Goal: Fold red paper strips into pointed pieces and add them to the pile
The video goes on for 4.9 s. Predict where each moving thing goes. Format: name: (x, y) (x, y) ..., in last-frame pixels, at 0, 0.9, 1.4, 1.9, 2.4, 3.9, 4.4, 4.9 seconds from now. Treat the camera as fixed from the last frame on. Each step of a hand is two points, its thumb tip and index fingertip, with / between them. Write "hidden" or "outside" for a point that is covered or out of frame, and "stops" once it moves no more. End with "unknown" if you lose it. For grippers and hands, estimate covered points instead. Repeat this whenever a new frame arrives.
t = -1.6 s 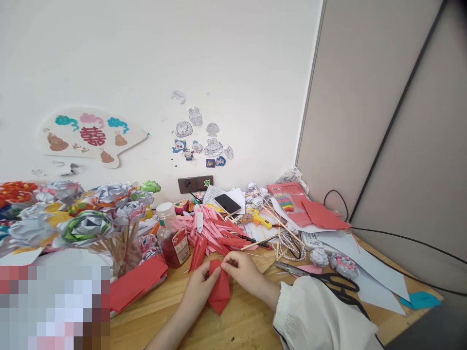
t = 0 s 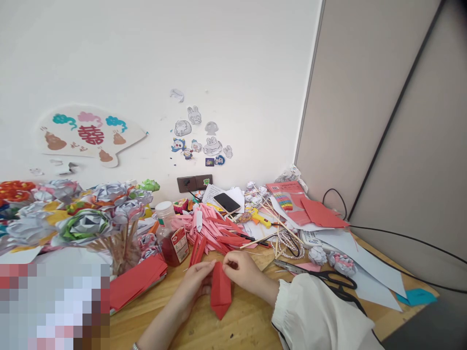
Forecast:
red paper strip with pointed ends: (220, 289) (221, 293) (221, 293) (221, 294) (221, 294) (226, 282) (219, 256) (218, 260)
left hand: (218, 262)/(221, 271) (219, 263)/(220, 273) (217, 262)/(220, 273) (217, 262)/(219, 270) (220, 268)/(219, 276) (224, 271)/(214, 281) (213, 256)/(208, 264) (213, 257)/(213, 259)
right hand: (226, 266)/(225, 272) (226, 269)/(224, 275) (226, 270)/(223, 276) (225, 270)/(224, 277) (224, 270)/(223, 276) (223, 268)/(221, 270) (226, 255)/(225, 255) (228, 254)/(225, 260)

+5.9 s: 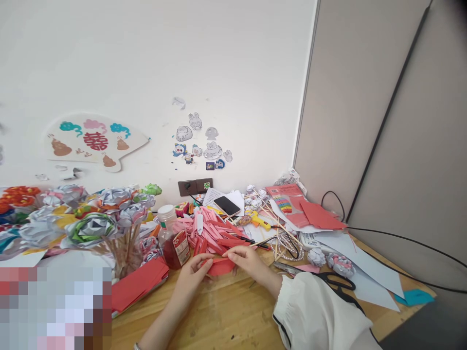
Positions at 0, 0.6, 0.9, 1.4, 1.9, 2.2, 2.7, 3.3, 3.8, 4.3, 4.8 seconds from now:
red paper strip with pointed ends: (220, 266) (220, 270) (221, 275) (223, 277) (224, 274) (228, 289) (216, 262) (220, 259) (220, 260) (221, 268) (222, 274)
left hand: (215, 260)/(215, 257) (218, 262)/(216, 266) (222, 267)/(218, 271) (222, 267)/(217, 276) (221, 268)/(216, 276) (229, 282)/(222, 293) (219, 262)/(215, 265) (214, 261)/(213, 259) (209, 260)/(214, 256) (217, 262)/(215, 266) (224, 268)/(222, 270)
right hand: (229, 256)/(222, 256) (228, 261)/(225, 264) (225, 267)/(223, 269) (227, 267)/(225, 270) (232, 261)/(233, 265) (228, 268)/(228, 270) (224, 272)/(224, 267) (229, 259)/(228, 256) (231, 256)/(226, 254) (230, 261)/(225, 262) (224, 269)/(222, 272)

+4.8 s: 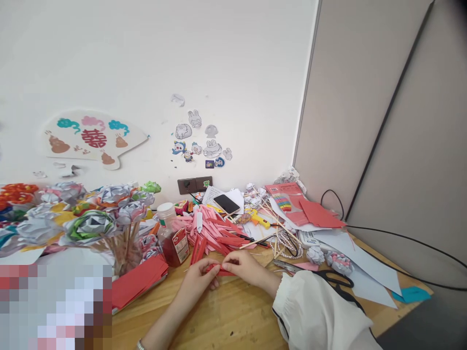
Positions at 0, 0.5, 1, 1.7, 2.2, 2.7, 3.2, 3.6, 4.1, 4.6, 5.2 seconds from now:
red paper strip with pointed ends: (221, 271) (222, 271) (222, 265) (220, 265) (221, 264) (219, 264) (216, 260) (214, 264) (211, 265) (212, 264) (207, 266)
left hand: (223, 266)/(221, 268) (222, 264)/(219, 269) (216, 260)/(214, 268) (220, 267)/(219, 263) (219, 266)/(219, 268) (219, 264)/(214, 258) (209, 256)/(210, 254) (212, 257)/(214, 260) (207, 255)/(209, 252) (211, 255)/(212, 255) (200, 251)/(204, 252)
right hand: (223, 267)/(222, 270) (223, 267)/(222, 268) (228, 260)/(230, 263) (226, 263)/(223, 262) (227, 263)/(224, 262) (223, 265)/(223, 270) (223, 265)/(227, 274) (218, 270)/(226, 280) (214, 273)/(221, 288) (215, 271)/(216, 285) (214, 274)/(215, 287)

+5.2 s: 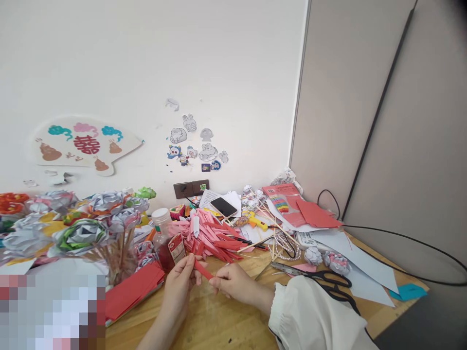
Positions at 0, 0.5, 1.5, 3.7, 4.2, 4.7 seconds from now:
rectangular red paper strip: (134, 289) (134, 289) (134, 289) hidden (143, 280) (158, 248)
right hand: (212, 280)/(213, 293) (216, 272)/(214, 287) (215, 272)/(214, 279) (237, 253)/(236, 256) (237, 253)/(237, 257) (226, 259)/(222, 261)

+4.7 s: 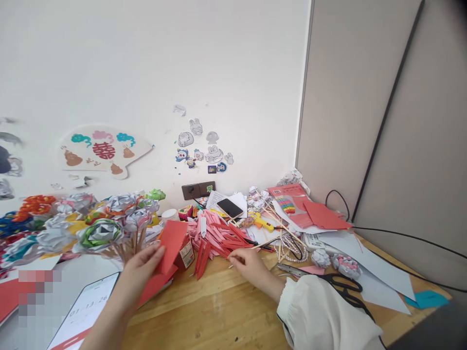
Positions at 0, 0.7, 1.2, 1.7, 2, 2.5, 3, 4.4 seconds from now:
rectangular red paper strip: (169, 247) (223, 276) (220, 268) (222, 268) (223, 273) (224, 282) (225, 276) (226, 277)
left hand: (169, 245)/(172, 246) (225, 273)/(221, 282) (231, 278)/(227, 258) (228, 270)/(231, 264) (229, 271)/(233, 274) (231, 273)/(235, 277) (232, 278)/(229, 285) (222, 271)/(223, 280)
right hand: (232, 259)/(229, 261) (228, 264)/(233, 269) (226, 266)/(227, 275) (228, 261)/(228, 253) (228, 260)/(229, 263) (228, 257)/(231, 264) (231, 254)/(235, 260) (234, 253)/(234, 259)

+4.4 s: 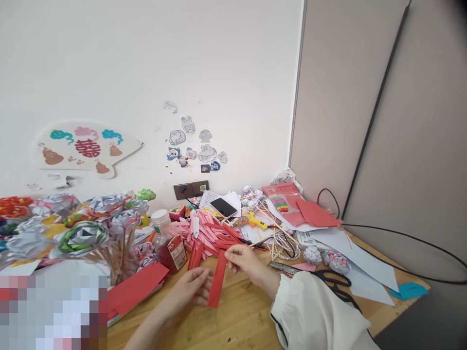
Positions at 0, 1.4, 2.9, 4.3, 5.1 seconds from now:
rectangular red paper strip: (218, 278) (215, 283) (209, 286) (227, 301) (226, 302)
right hand: (227, 253)/(227, 260) (220, 263)/(223, 264) (218, 272)/(224, 278) (227, 276)/(232, 280) (226, 276)/(232, 280)

